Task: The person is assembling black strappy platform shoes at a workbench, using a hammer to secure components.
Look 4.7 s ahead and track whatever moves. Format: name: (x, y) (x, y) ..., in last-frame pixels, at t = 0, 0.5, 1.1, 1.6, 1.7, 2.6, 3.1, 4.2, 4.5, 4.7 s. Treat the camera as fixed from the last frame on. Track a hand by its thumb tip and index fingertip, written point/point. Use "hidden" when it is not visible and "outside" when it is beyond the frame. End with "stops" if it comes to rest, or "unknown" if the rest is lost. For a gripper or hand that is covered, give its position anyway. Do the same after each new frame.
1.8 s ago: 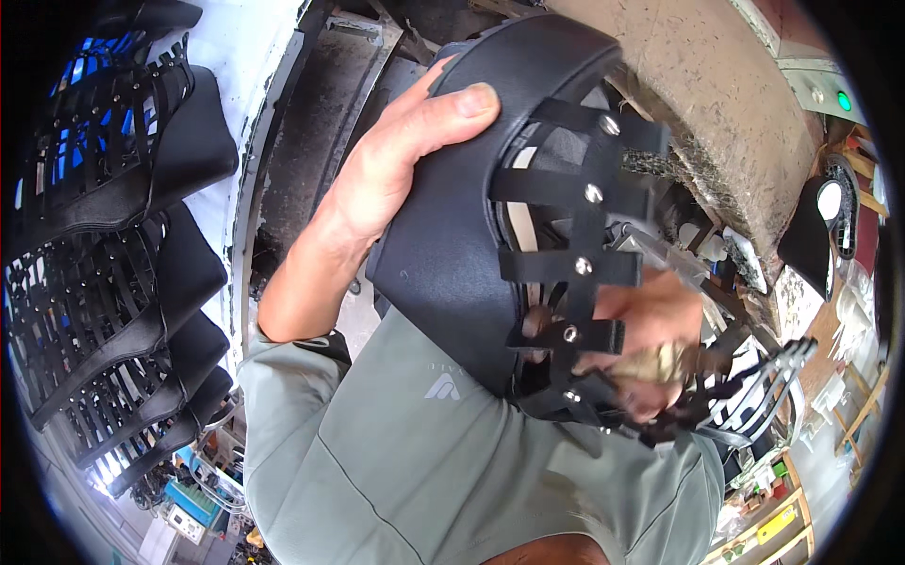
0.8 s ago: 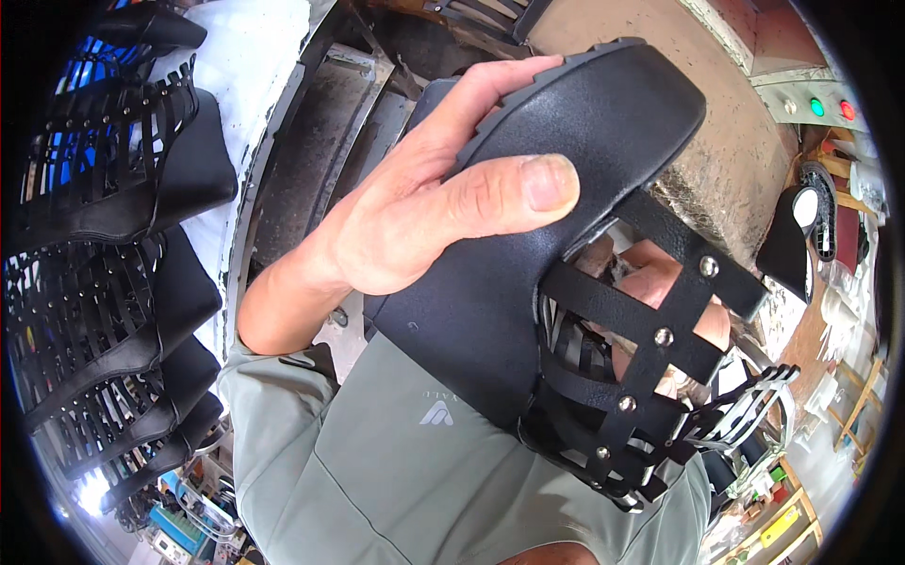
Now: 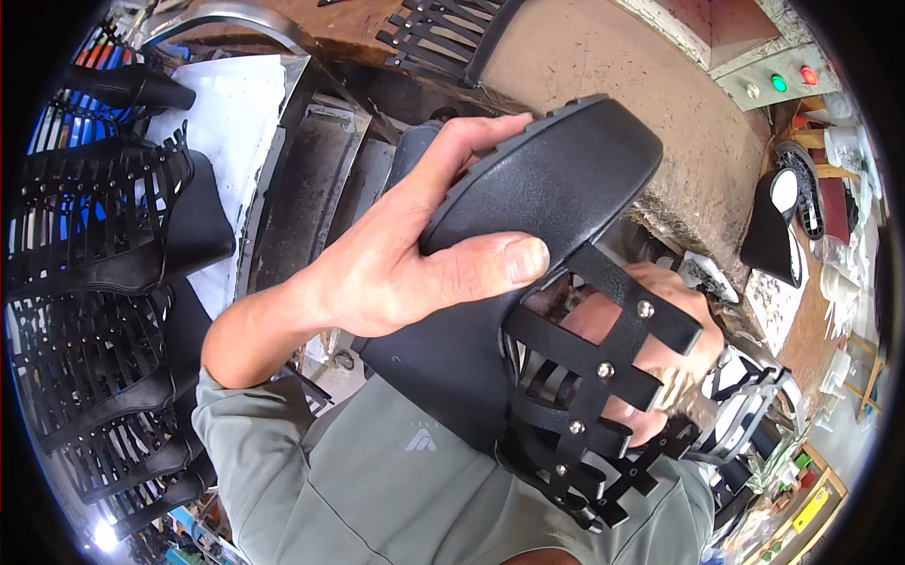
black strappy platform shoe: (523, 325) (511, 331) (457, 310) (526, 301) (522, 275) (577, 390) (608, 240) (529, 270) (503, 278) (503, 280)
wooden-handled hammer: (674, 384) (640, 374) (595, 351) (535, 285) (529, 254) (568, 286) (602, 316) (617, 304) (636, 361) (617, 399)
left hand: (535, 259)/(521, 133) (515, 240)/(516, 150) (421, 202)/(451, 174) (438, 366)/(432, 272) (446, 338)/(410, 250) (482, 396)/(485, 317) (523, 323)/(508, 182) (508, 121)/(544, 183) (456, 128)/(501, 177) (452, 125)/(501, 172)
right hand: (608, 396)/(610, 358) (586, 379)/(598, 326) (567, 389)/(537, 355) (546, 267)/(514, 267) (514, 268)/(494, 251) (560, 136)/(512, 139) (658, 154)/(597, 142) (692, 285)/(592, 283) (577, 388)/(568, 355) (581, 423)/(576, 382)

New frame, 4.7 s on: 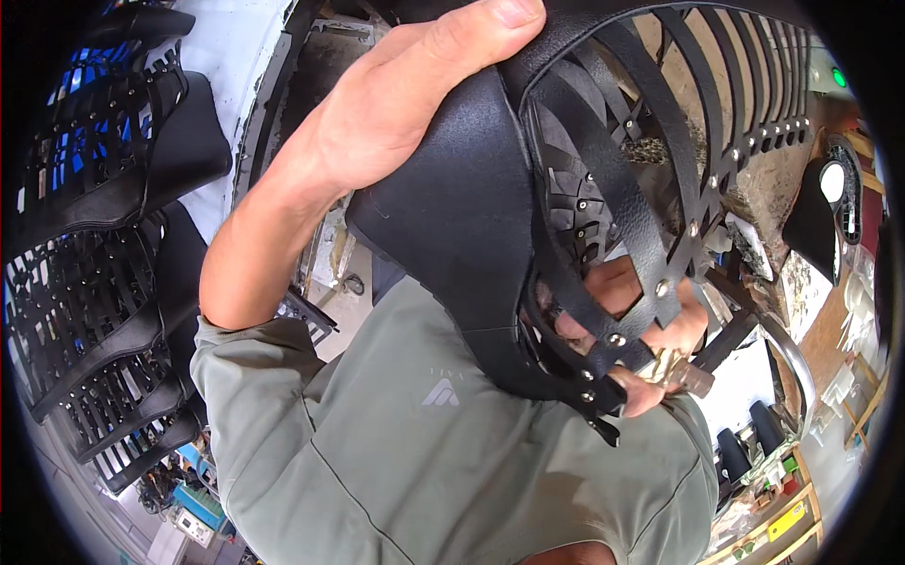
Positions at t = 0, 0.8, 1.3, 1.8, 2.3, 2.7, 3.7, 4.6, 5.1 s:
black strappy platform shoe: (544, 198) (593, 157) (581, 245) (462, 196) (453, 218) (463, 144) hidden hidden hidden
wooden-handled hammer: (665, 367) (643, 258) (659, 363) (644, 381) (665, 321) (641, 316) hidden (746, 116) (746, 116)
left hand: outside/(549, 69) (448, 306)/(463, 164) (426, 280)/(485, 177) (389, 204)/(469, 195) (400, 205)/(483, 186) (368, 162)/(452, 163) (656, 204)/(680, 41) (704, 230)/(757, 99) (643, 157)/(592, 20)
right hand: (618, 389)/(620, 338) (696, 305)/(603, 258) (620, 468)/(578, 386) (552, 430)/(540, 400) (565, 382)/(544, 334) (594, 343)/(584, 320) (795, 149)/(773, 82) unknown

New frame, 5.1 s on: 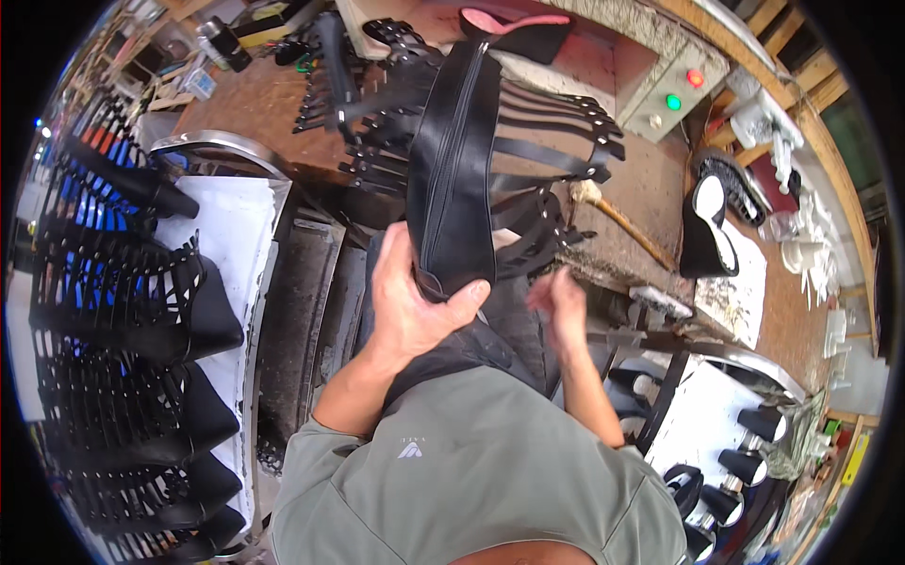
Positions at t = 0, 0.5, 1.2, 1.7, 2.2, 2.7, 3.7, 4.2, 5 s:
black strappy platform shoe: (474, 184) (530, 317) (349, 373) (312, 397) (311, 403) (276, 407) (276, 407) hidden hidden
black strappy shoe upper: (389, 120) (389, 120) (389, 120) (389, 120) (389, 120) (389, 120) (389, 120) (411, 112) (188, 324)
black strappy shoe upper: (325, 78) (325, 78) (325, 78) (325, 78) (325, 78) (321, 78) (365, 142) (596, 146) (357, 46)
left hand: (486, 294)/(441, 224) (501, 388)/(510, 353) (357, 334)/(400, 343) (287, 363)/(294, 367) (292, 385)/(286, 385) (364, 335)/(342, 321) (401, 96)/(404, 78) (380, 12)/(355, 22) (80, 391)/(67, 365)
right hand: (563, 274)/(537, 282) (602, 315)/(621, 256) (426, 292)/(440, 260) (391, 302)/(393, 300) (394, 255)/(395, 243) (321, 71)/(349, 61) (425, 241)/(464, 124) (644, 175)/(643, 152) (391, 14)/(387, 13)

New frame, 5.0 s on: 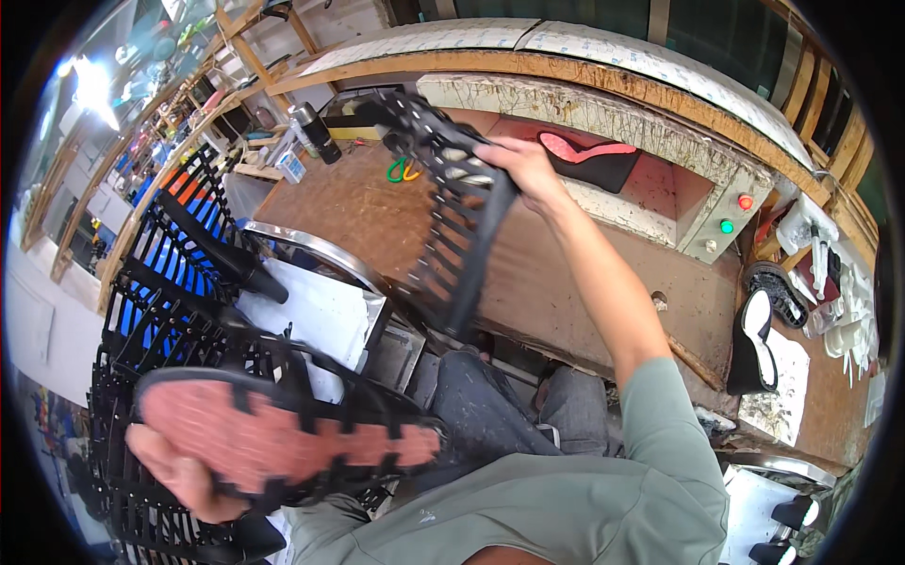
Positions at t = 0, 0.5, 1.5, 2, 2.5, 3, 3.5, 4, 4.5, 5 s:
black strappy shoe upper: (290, 424) (502, 406) (503, 417) (490, 413) (537, 367) (702, 410) (624, 428) (616, 413) (610, 413) (585, 422)
black strappy shoe upper: (460, 198) (487, 237) (501, 229) stops
black wedge platform sole: (590, 161) (590, 161) (577, 162) (573, 282) (603, 340) (560, 313) (582, 279) (573, 294) (577, 294) (568, 292)
left hand: (189, 469)/(179, 446) (524, 395)/(512, 341) (511, 396)/(511, 359) (480, 391)/(468, 341) (518, 399)/(491, 302) (513, 288)/(488, 269) (570, 274)/(575, 248) (591, 322)/(582, 254) (590, 315)/(584, 254) (587, 313)/(579, 260)
right hand: (481, 151)/(476, 147) (512, 197)/(513, 197) (607, 157)/(615, 150) (618, 294)/(638, 259) (574, 386)/(604, 345) (662, 348)/(656, 345) (620, 381)/(613, 372) (614, 372)/(611, 370) (612, 375)/(610, 373) (614, 385)/(612, 368)

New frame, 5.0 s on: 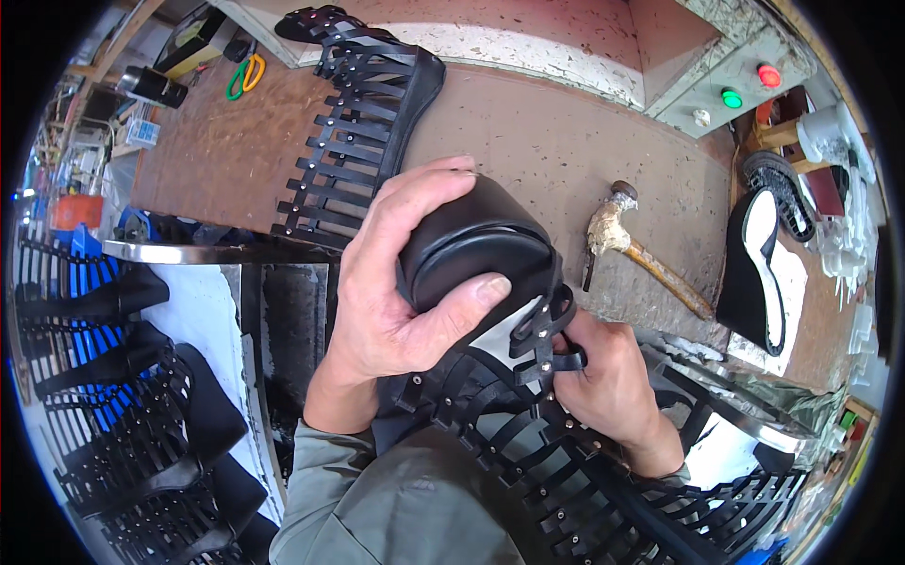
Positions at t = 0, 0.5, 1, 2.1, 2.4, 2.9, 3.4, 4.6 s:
black strappy shoe upper: (523, 403) (512, 402) (585, 395) (552, 437) (554, 434) (577, 453) (621, 448) outside
black wedge platform sole: (470, 219) (466, 224) (496, 217) (478, 256) (473, 250) (506, 262) (525, 218) (486, 434)
left hand: (495, 291)/(467, 183) (495, 286)/(462, 189) (497, 343)/(512, 169) (536, 333)/(462, 196) (518, 305)/(464, 194) (536, 327)/(525, 221) (560, 287)/(540, 190) (470, 485)/(502, 409)
right hand: (562, 361)/(559, 336) (557, 362)/(552, 341) (564, 323)/(559, 324) (546, 377)/(546, 352) (541, 377)/(543, 345) (560, 370)/(545, 346) (633, 354)/(608, 340) (524, 530)/(503, 491)

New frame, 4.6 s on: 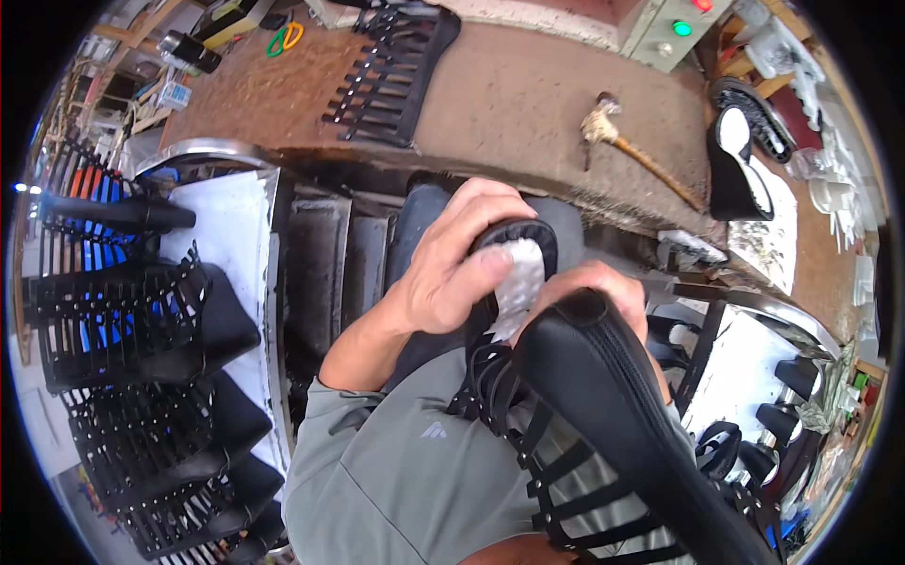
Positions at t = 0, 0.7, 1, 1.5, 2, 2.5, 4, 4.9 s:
black strappy shoe upper: (601, 417) (581, 406) (582, 422) (597, 429) (599, 431) (573, 443) (567, 246) (566, 238)
black wedge platform sole: (512, 275) (472, 315) (472, 334) (484, 353) (491, 359) (494, 342) (457, 315) (464, 319)
left hand: (507, 260)/(527, 207) (464, 403)/(496, 260) (463, 430)/(498, 287) (480, 450)/(508, 306) (526, 440)/(519, 303) (530, 412)/(524, 304) (481, 248)/(475, 184) (501, 261)/(466, 191)
right hand: (569, 330)/(538, 293) (540, 342)/(542, 295) (538, 355)/(551, 320) (546, 370)/(560, 327) (553, 371)/(569, 326) (573, 387)/(565, 333) (518, 293)/(531, 271) (528, 281)/(527, 270)

